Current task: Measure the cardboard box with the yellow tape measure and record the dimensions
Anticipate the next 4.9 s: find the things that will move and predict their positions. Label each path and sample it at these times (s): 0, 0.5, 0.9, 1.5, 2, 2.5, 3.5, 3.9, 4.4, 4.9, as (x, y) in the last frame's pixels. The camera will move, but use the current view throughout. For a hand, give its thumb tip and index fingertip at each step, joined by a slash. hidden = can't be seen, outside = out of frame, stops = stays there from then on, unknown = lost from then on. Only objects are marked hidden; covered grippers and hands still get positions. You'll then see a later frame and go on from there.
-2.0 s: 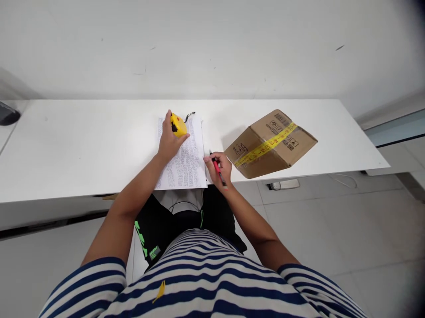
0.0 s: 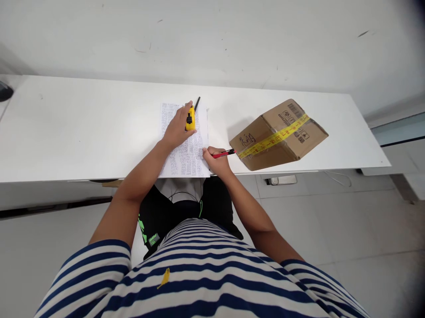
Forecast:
yellow tape measure: (190, 118) (190, 119) (190, 119) (186, 116) (178, 112) (309, 186) (320, 145) outside (327, 90) (324, 92)
red and black pen: (220, 154) (221, 154) (225, 154) (225, 155) (219, 127) stops
left hand: (198, 129)/(192, 103) (198, 129)/(192, 102) (198, 131)/(192, 102) (194, 121)/(186, 101) (189, 109)/(173, 100) (365, 156)/(293, 152) (284, 95)/(265, 100) (311, 139)/(274, 146) (279, 144)/(266, 150) (282, 140)/(282, 134)
right hand: (202, 148)/(215, 159) (204, 146)/(215, 158) (206, 146)/(216, 157) (206, 144)/(210, 157) (205, 142)/(208, 125) (271, 179)/(315, 174) (319, 153)/(335, 141) (405, 108)/(393, 105) (320, 85)/(310, 87) (321, 88)/(306, 88)

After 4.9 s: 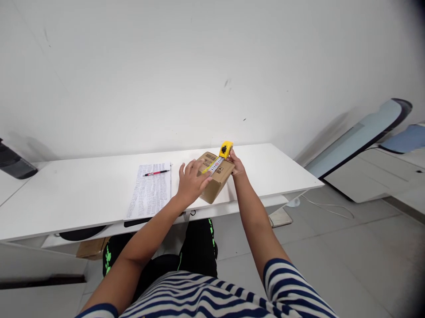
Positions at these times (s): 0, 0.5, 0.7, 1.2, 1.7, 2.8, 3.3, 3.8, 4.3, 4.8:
yellow tape measure: (226, 149) (226, 150) (226, 149) (226, 150) (236, 158) (231, 188) (190, 204) (239, 165) (222, 167) (221, 167)
cardboard box with yellow tape: (214, 177) (214, 177) (214, 177) (214, 177) (216, 179) (195, 179) (189, 179) stops
left hand: (209, 178)/(211, 174) (205, 180)/(213, 173) (204, 177)/(211, 171) (207, 181)/(211, 170) (204, 180)/(208, 175) (180, 199)/(173, 189) (176, 194)/(174, 207) (169, 166)/(160, 176) (182, 171)/(171, 179) (180, 172)/(170, 181)
right hand: (228, 147)/(225, 148) (228, 149)/(227, 149) (228, 149)/(226, 147) (229, 151)/(226, 150) (238, 165)/(238, 157) (239, 193)/(223, 192) (182, 219)/(188, 194) (236, 170)/(244, 158) (219, 170)/(225, 157) (219, 172)/(225, 158)

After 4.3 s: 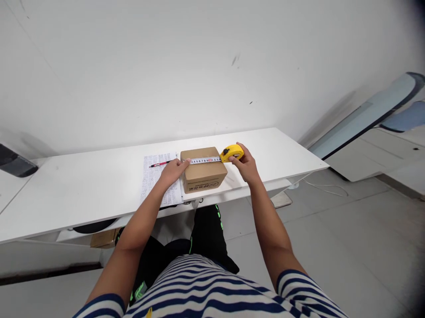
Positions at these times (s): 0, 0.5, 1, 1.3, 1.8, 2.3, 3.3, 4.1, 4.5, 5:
yellow tape measure: (232, 153) (232, 153) (229, 174) (161, 220) (142, 164) (174, 169) (178, 170) stops
red and black pen: (160, 164) (160, 164) (160, 164) (160, 164) (165, 165) (196, 185) (191, 181) stops
left hand: (191, 159)/(180, 169) (189, 161)/(179, 171) (163, 175)/(160, 184) (143, 219)/(168, 222) (144, 160)/(139, 162) (177, 174)/(172, 163) (183, 177)/(181, 166) stops
right hand: (229, 157)/(234, 143) (230, 158)/(234, 144) (220, 187)/(238, 168) (156, 233)/(166, 217) (170, 166)/(171, 160) (179, 172)/(179, 179) (174, 181)/(186, 187) (174, 183)/(187, 187) stops

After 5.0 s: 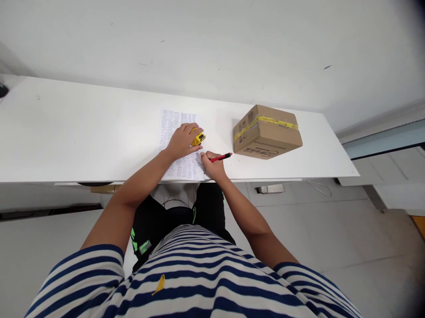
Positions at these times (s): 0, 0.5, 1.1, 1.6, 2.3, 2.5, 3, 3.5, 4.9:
yellow tape measure: (198, 137) (196, 137) (195, 136) (192, 134) (188, 132) (187, 131) (184, 129) (186, 128) (304, 185)
red and black pen: (218, 158) (216, 155) (216, 154) (216, 154) (218, 153) (218, 154) (217, 154) (220, 159) (187, 143)
left hand: (201, 147)/(202, 132) (198, 146)/(200, 132) (198, 146)/(199, 131) (198, 143)/(193, 121) (185, 141)/(188, 119) (183, 139)/(185, 121) (185, 137)/(182, 128) (187, 136)/(181, 126) (268, 172)/(294, 131)
right hand: (200, 154)/(211, 162) (199, 154)/(209, 162) (198, 152)/(207, 161) (198, 152)/(205, 162) (199, 151)/(204, 162) (199, 151)/(204, 161) (199, 150)/(204, 161) (207, 143)/(202, 146) (310, 186)/(295, 178)

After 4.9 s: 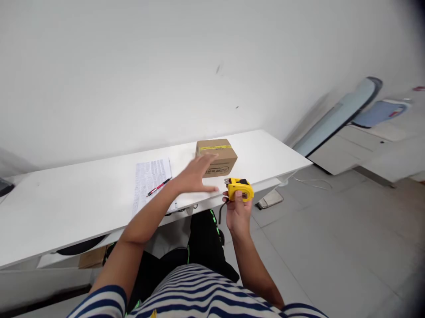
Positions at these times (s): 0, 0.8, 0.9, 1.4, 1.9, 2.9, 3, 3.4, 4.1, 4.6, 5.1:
yellow tape measure: (240, 190) (231, 206) (219, 207) (243, 199) (249, 157) (252, 174) (235, 188) (221, 185) (237, 203) (241, 204) (243, 182)
cardboard box with yellow tape: (216, 156) (216, 156) (216, 156) (216, 156) (216, 156) (216, 156) (216, 156) (216, 156) (207, 171) (195, 168) (204, 175)
left hand: (216, 188)/(218, 155) (202, 199)/(199, 198) (202, 206)/(201, 215) (223, 198)/(209, 204) (188, 172)/(179, 179) (197, 144)/(195, 151) (203, 145)/(201, 151) (206, 152)/(202, 157) (235, 193)/(226, 184) (193, 187)/(181, 166) (195, 190)/(185, 177)
right hand: (238, 189)/(238, 187) (238, 213)/(227, 194) (223, 218)/(220, 186) (239, 206)/(248, 180) (246, 160)/(252, 147) (239, 176)/(258, 163) (228, 187)/(245, 176) (216, 184)/(225, 173) (224, 200)/(237, 195) (232, 202)/(242, 203) (228, 189)/(242, 177)

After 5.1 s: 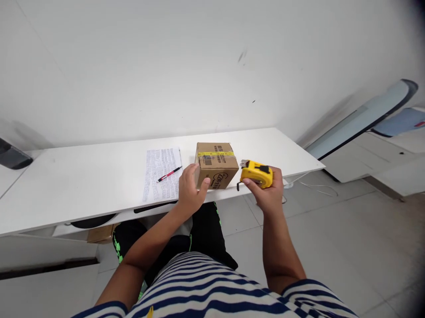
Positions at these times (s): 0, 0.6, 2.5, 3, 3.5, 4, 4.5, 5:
yellow tape measure: (257, 174) (234, 179) (232, 145) (232, 145) (232, 145) (232, 145) (231, 150) (180, 217)
left hand: (207, 178)/(198, 165) (225, 178)/(211, 182) (202, 150)/(199, 140) (203, 151)/(199, 141) (203, 151)/(199, 141) (202, 152)/(192, 146) (201, 152)/(194, 162) (163, 206)/(171, 209)
right hand: (240, 180)/(256, 170) (234, 184)/(232, 170) unknown

